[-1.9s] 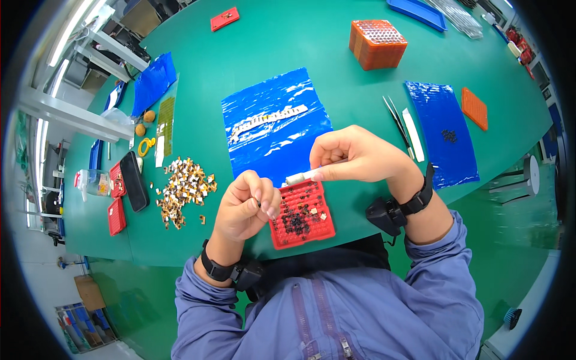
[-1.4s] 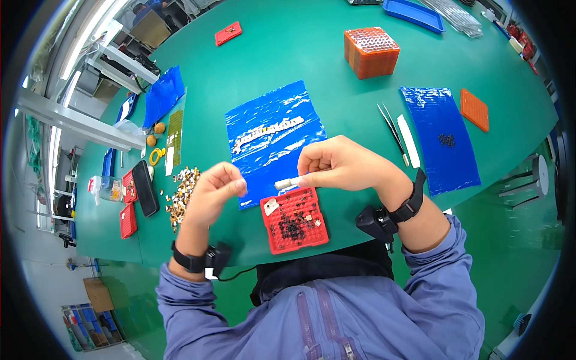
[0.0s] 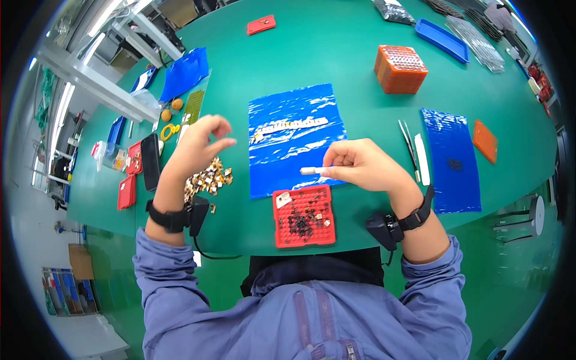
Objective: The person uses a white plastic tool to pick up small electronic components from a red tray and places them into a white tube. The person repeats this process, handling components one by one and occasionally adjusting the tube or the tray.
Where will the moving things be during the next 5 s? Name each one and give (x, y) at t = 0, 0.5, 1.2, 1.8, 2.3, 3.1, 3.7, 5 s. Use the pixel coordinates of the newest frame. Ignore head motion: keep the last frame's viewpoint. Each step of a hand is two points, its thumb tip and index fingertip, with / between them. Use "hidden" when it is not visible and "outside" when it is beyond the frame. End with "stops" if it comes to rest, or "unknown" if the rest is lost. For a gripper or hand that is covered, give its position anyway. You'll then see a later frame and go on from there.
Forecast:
white plastic tool with grey tip: (318, 170) (320, 172) (310, 177) (308, 184) (308, 190) (310, 191) (311, 195) (317, 163)
small white and gold component: hidden hidden (288, 182) (289, 188) (290, 195) (289, 196) (291, 201) (263, 134)
left hand: (232, 146)/(225, 137) (214, 206)/(211, 201) (276, 178)/(277, 176) (278, 178)/(287, 177) (282, 184)/(282, 185) (283, 189)/(283, 189) (285, 195)/(285, 192) (262, 134)/(257, 131)
right hand: (325, 174)/(331, 171) (327, 175)/(332, 173) (320, 178)/(319, 181) (318, 181)/(315, 186) (319, 191)/(319, 190) (322, 193)/(320, 188) (322, 194)/(321, 190) (324, 167)/(330, 163)

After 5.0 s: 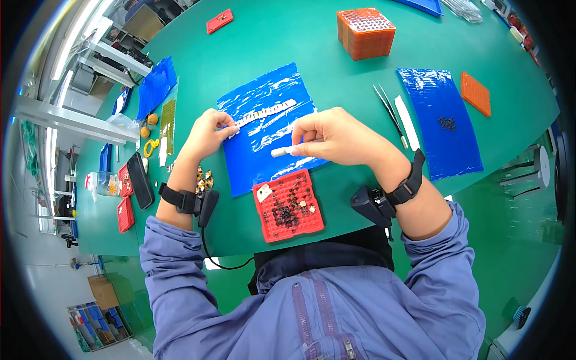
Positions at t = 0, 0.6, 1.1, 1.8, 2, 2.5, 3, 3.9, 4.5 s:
white plastic tool with grey tip: (288, 149) (290, 148) (290, 148) (281, 177) (281, 180) (286, 179) (288, 179) (290, 187) (291, 141)
small white and gold component: hidden hidden hidden (259, 191) (263, 189) (265, 193) (266, 191) (274, 197) (240, 130)
left hand: (235, 130)/(230, 128) (210, 163)/(205, 155) (205, 179)/(198, 178) (254, 189)/(252, 184) (254, 185)/(253, 179) (258, 188)/(256, 182) (260, 187)/(257, 183) (267, 197)/(265, 190) (238, 134)/(234, 133)
right hand: (296, 152)/(303, 146) (297, 150)/(305, 144) (297, 153)/(305, 148) (291, 173)/(291, 175) (292, 175)/(292, 177) (294, 177)/(296, 174) (295, 179)/(295, 173) (299, 187)/(302, 183) (298, 143)/(304, 140)

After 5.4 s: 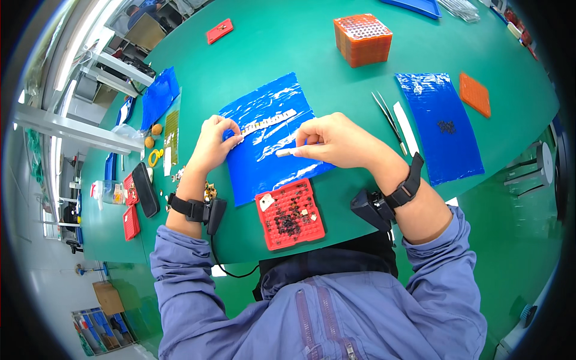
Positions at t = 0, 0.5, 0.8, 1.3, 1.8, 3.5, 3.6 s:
white plastic tool with grey tip: (292, 150) (294, 152) (297, 150) (294, 160) (283, 183) stops
small white and gold component: hidden hidden hidden (198, 176) (260, 193) (265, 195) (265, 195)
left hand: (238, 139)/(235, 132) (209, 186)/(205, 180) (212, 188)/(207, 186) (196, 177)/(192, 176) (255, 196)/(254, 190) (255, 187)/(257, 188) (255, 187)/(257, 188)
right hand: (298, 153)/(305, 147) (300, 155)/(307, 151) (303, 152)/(310, 150) (302, 165)/(306, 158) (289, 182)/(289, 184) (292, 186)/(295, 185) (293, 186)/(296, 185)

